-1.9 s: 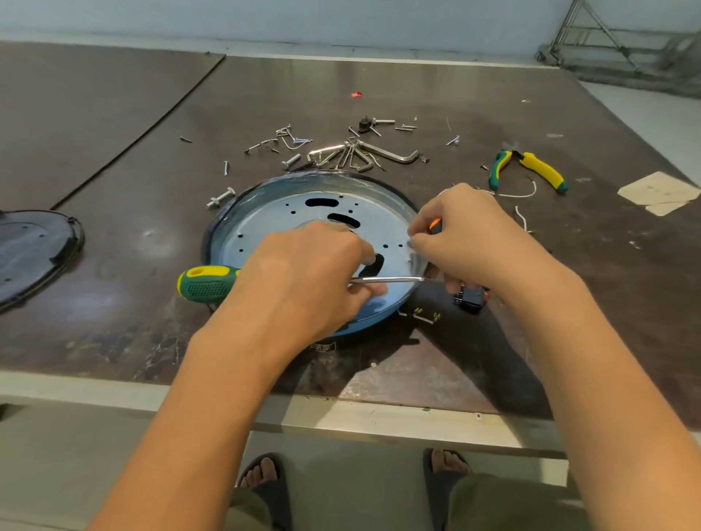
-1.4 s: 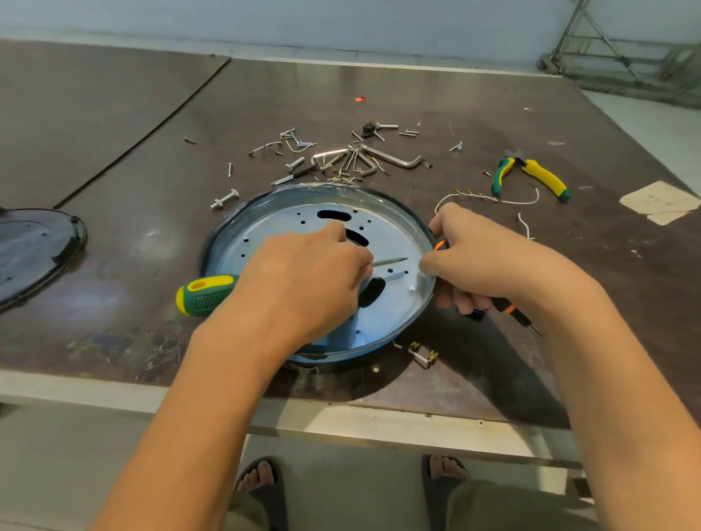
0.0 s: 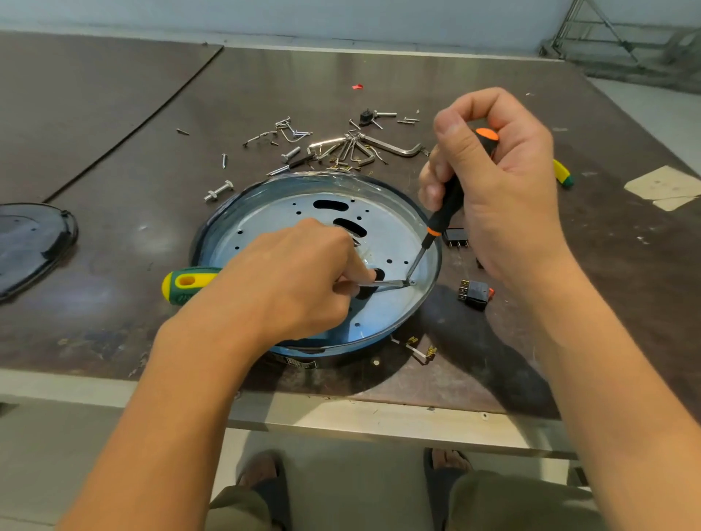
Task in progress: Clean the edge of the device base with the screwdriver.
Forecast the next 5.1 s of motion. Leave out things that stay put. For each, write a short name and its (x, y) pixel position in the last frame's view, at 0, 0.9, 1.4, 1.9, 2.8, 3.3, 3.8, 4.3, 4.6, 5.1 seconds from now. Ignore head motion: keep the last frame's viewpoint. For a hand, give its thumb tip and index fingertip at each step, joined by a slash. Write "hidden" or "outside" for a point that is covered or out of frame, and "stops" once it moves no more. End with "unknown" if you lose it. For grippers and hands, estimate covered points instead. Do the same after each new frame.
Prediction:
black and orange screwdriver: (447, 208) (450, 205) (445, 203) (424, 211) (438, 210) (432, 209) (442, 212) (438, 205) (445, 203) (434, 210)
left hand: (348, 277)/(381, 266) (348, 276)/(376, 273) (357, 279)/(378, 272) (356, 280)/(378, 273) (355, 278)/(379, 270) (359, 278)/(378, 270) (353, 279)/(374, 275) (358, 276)/(377, 271) (353, 278)/(377, 275) (350, 284)/(358, 283)
right hand: (437, 119)/(445, 131) (435, 126)/(443, 142) (435, 136)/(449, 127) (401, 165)/(420, 144) (433, 152)/(446, 122) (432, 159)/(436, 130) (425, 163)/(451, 128) (433, 169)/(445, 120) (457, 160)/(457, 126) (432, 171)/(439, 127)

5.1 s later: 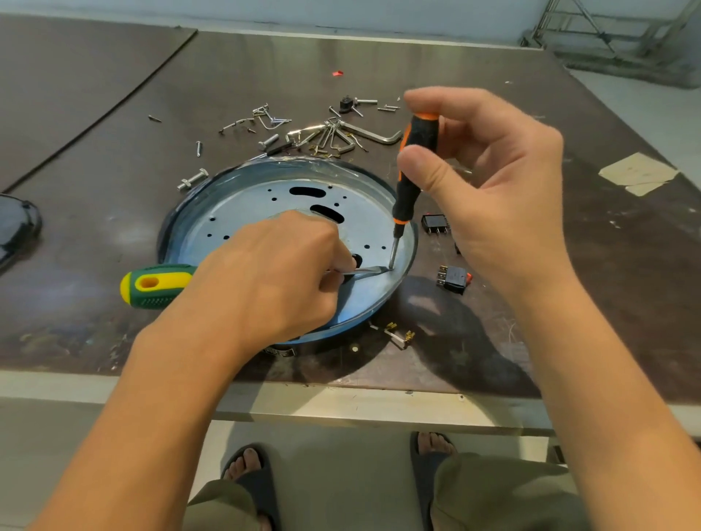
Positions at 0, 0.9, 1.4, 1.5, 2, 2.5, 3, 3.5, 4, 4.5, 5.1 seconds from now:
green and yellow flathead screwdriver: (184, 285) (193, 283) stops
black and orange screwdriver: (407, 192) (302, 214) (387, 126) (425, 114) (431, 177) (418, 184) (425, 187) (420, 185) (418, 189) (427, 186) (426, 185)
left hand: (326, 270)/(335, 269) (342, 267)/(359, 272) (340, 265)/(366, 258) (338, 266)/(361, 261) (335, 265)/(353, 265) (336, 268)/(351, 269) (337, 264)/(347, 268) (342, 261)/(359, 261) (341, 261)/(355, 265) (343, 259)/(347, 264) (349, 260)/(366, 258)
right hand: (403, 152)/(410, 106) (349, 228)/(330, 208) (404, 171)/(384, 142) (416, 162)/(407, 120) (415, 137)/(415, 147) (405, 154)/(397, 168) (413, 182)/(420, 117) (434, 148)/(424, 105) (411, 135)/(422, 104) (457, 136)/(445, 97) (446, 130)/(437, 97)

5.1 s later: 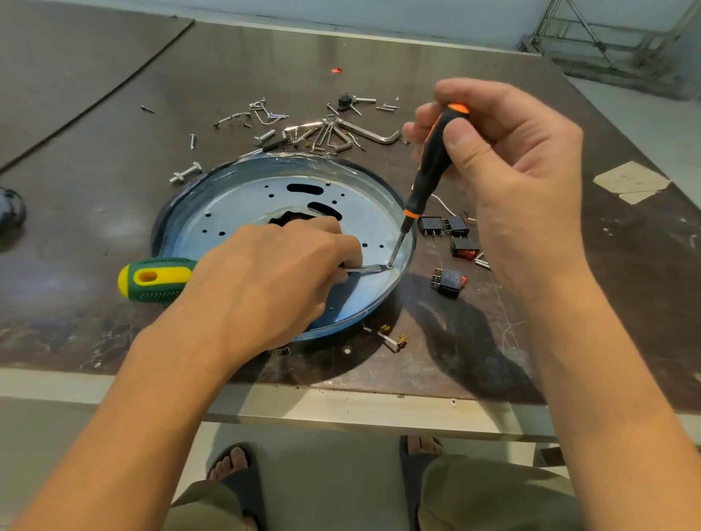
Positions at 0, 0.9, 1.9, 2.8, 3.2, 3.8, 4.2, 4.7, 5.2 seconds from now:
right hand: (446, 132)/(438, 98) (409, 139)/(417, 105) (422, 126)/(433, 108) (443, 137)/(436, 93) (443, 121)/(440, 95) (449, 131)/(441, 93) (445, 123)/(441, 91) (431, 122)/(438, 93) (451, 120)/(440, 89)

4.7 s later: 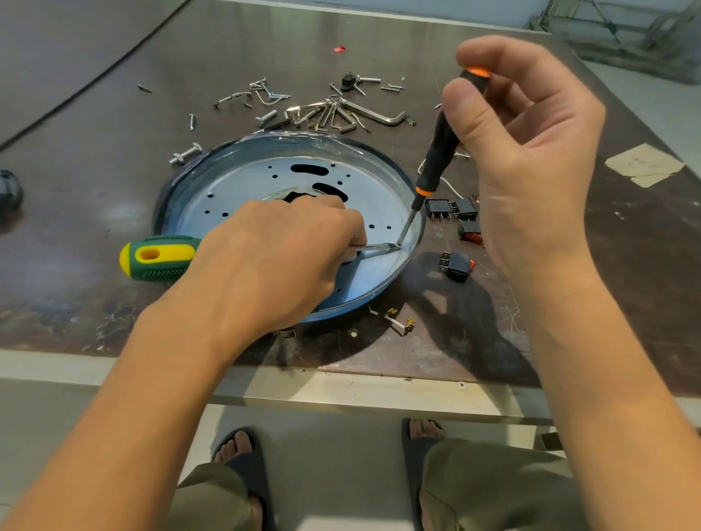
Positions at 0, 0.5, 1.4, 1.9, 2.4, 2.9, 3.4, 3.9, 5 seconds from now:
right hand: (446, 92)/(454, 60) (467, 90)/(456, 57) (437, 95)/(443, 49) (466, 86)/(456, 59) (446, 92)/(455, 55) (471, 95)/(460, 53) (447, 83)/(454, 54) (456, 98)/(452, 52) (461, 90)/(450, 45)

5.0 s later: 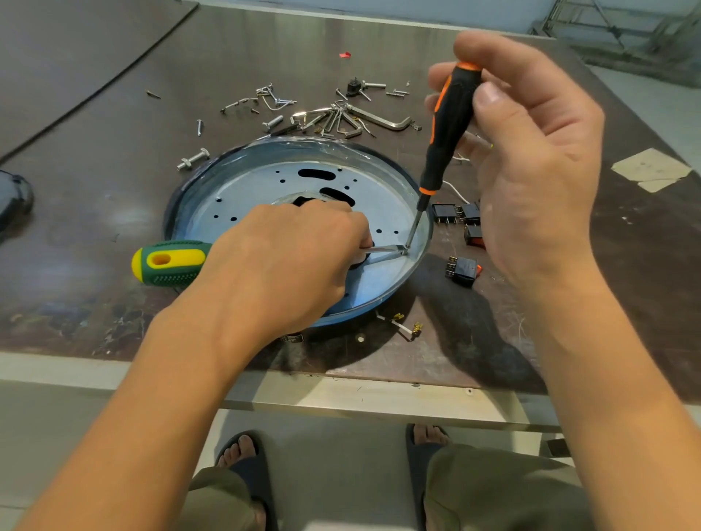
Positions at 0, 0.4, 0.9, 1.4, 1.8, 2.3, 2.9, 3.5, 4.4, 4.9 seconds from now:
green and yellow flathead screwdriver: (197, 262) (197, 262) (197, 262) (197, 261) (197, 261) (197, 261) (198, 262) (199, 262) (201, 260) (222, 256)
black and orange screwdriver: (437, 157) (434, 159) (444, 163) (445, 158) (444, 156) (439, 160) (475, 152) (420, 217) (529, 217) (572, 192)
long silver screw: hidden hidden hidden hidden (405, 250) (405, 250) (405, 250) (404, 253) (480, 242) (503, 269)
left hand: (347, 240)/(365, 236) (344, 241)/(362, 233) (345, 241)/(366, 231) (346, 238)/(365, 232) (344, 239)/(362, 233) (344, 239)/(360, 231) (342, 238)/(358, 236) (349, 243)/(365, 238) (352, 240)/(369, 236) (383, 230)/(396, 223)
right hand: (470, 97)/(459, 53) (454, 105)/(450, 58) (446, 97)/(452, 61) (481, 92)/(461, 56) (480, 89)/(461, 60) (442, 92)/(453, 60) (419, 152)/(420, 158) (395, 250)/(409, 248) (500, 232)/(503, 245) (491, 187)/(489, 208)

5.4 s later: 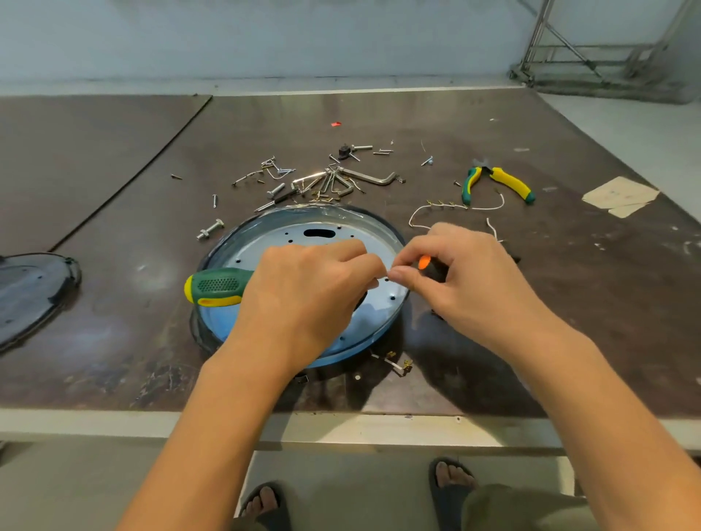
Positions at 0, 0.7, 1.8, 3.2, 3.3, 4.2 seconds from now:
green and yellow flathead screwdriver: (241, 286) (411, 244) hidden (359, 246) stops
black and orange screwdriver: (434, 268) (534, 317) (480, 333) (405, 257) stops
round blue metal device base: (301, 285) (301, 285) (305, 275) (90, 295) (73, 310) (104, 305)
black plastic ring housing: hidden hidden hidden (307, 301) (302, 304) (324, 292)
left hand: (361, 276)/(373, 277) (408, 272)/(385, 229) (388, 332)/(375, 281) (225, 308)/(205, 281) (206, 300)/(192, 284) (202, 277)/(207, 277)
right hand: (388, 271)/(392, 270) (498, 244)/(481, 230) (425, 258)/(425, 260) (340, 292)/(343, 256) (309, 322)/(320, 295) (360, 351)/(338, 335)

